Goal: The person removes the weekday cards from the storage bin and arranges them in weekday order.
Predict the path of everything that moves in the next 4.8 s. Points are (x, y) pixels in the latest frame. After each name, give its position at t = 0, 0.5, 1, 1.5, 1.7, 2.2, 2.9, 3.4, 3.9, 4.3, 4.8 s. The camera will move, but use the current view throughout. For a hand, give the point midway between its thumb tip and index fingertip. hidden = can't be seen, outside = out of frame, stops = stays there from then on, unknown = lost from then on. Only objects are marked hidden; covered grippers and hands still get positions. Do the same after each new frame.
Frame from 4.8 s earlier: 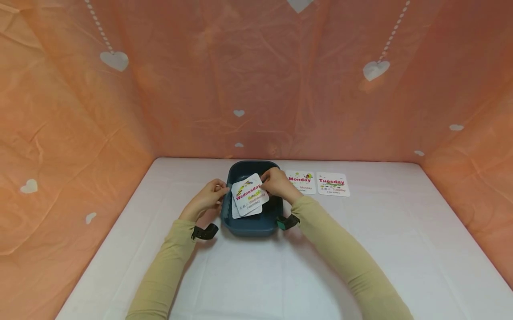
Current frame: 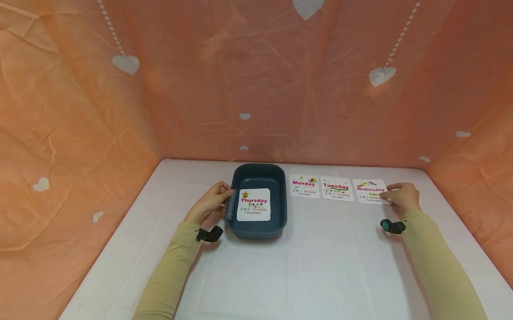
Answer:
right hand: (381, 192) (381, 194) (372, 182) (335, 172) (319, 172) (287, 174) (261, 183) stops

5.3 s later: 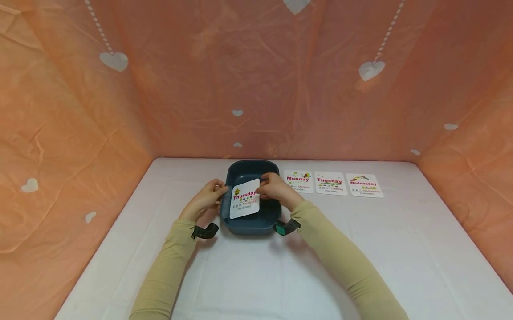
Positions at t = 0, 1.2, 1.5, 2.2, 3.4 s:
Thursday card: (244, 198) (246, 195) (247, 192) (251, 190) (280, 181)
right hand: (255, 184) (255, 185) (257, 183) (260, 181) (290, 175)

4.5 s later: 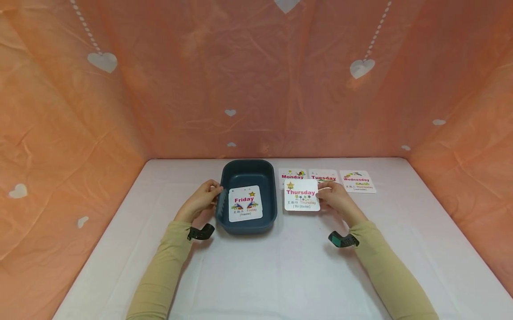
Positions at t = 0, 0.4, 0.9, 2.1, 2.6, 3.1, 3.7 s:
Thursday card: (301, 195) (298, 201) (297, 205) stops
right hand: (314, 192) (311, 198) (309, 202) (306, 203) (308, 202) (298, 178) (268, 173)

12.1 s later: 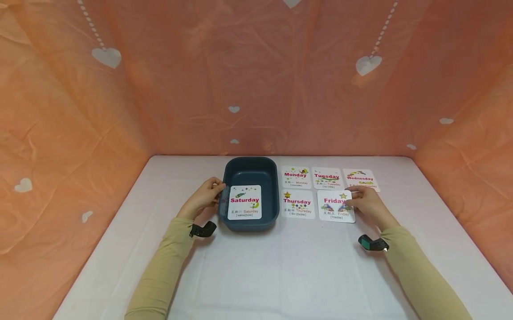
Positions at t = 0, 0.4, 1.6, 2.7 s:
right hand: (343, 197) (342, 198) (342, 200) (307, 180)

